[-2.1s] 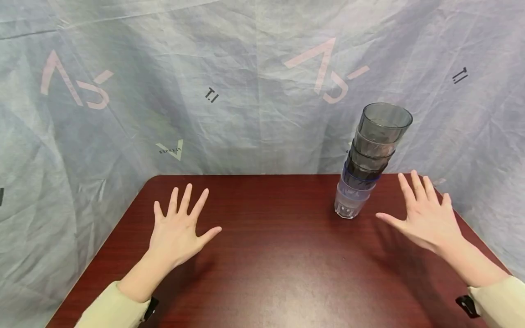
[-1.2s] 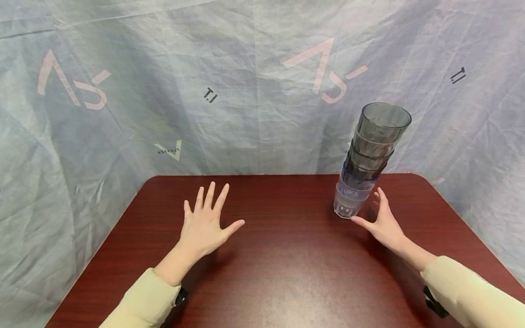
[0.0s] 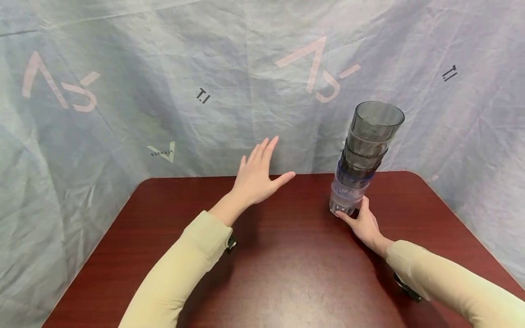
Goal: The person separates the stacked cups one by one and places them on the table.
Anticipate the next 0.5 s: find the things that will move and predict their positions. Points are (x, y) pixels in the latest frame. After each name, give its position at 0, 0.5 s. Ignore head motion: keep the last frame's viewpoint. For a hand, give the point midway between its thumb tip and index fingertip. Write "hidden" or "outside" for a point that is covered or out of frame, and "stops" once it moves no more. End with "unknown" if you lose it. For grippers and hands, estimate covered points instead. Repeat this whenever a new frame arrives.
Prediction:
left hand: (287, 153) (317, 130)

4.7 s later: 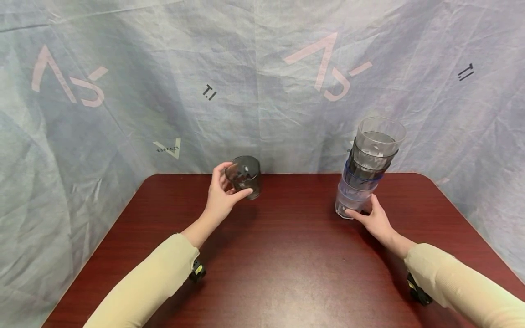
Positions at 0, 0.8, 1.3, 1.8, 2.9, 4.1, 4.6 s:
smoky gray cup: (244, 177) (219, 194) stops
left hand: (242, 176) (217, 192) (217, 191) (217, 186) (301, 145) (378, 136) (377, 136)

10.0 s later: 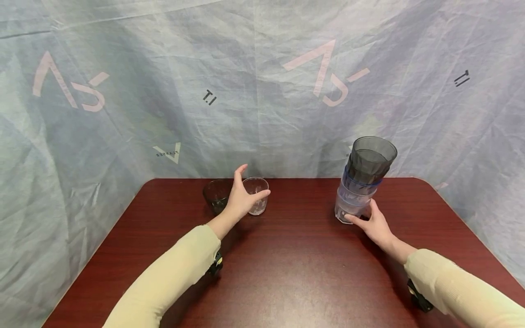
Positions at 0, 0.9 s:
left hand: (259, 177) (329, 140)

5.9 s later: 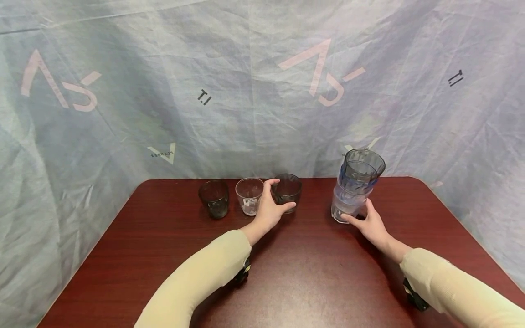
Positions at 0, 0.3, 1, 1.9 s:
left hand: (288, 192) (288, 192) (287, 192) (303, 163)

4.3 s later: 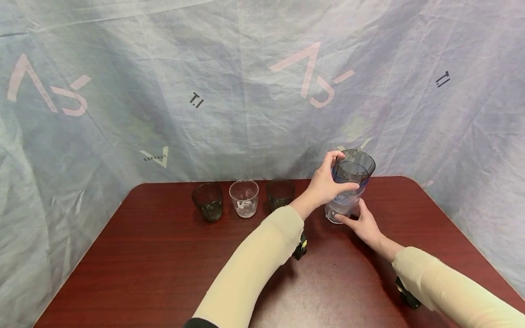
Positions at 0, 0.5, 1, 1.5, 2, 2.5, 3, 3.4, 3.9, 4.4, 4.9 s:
smoky gray faceted cup: (353, 169) (353, 169) (353, 168) (351, 156) (315, 172) (268, 207) (216, 223) (198, 230) (197, 230) (192, 228) (192, 228)
left hand: (353, 171) (352, 171) (352, 170) (349, 158) (314, 172) (267, 206) (218, 222) (198, 229) (197, 230) (195, 217) (240, 203)

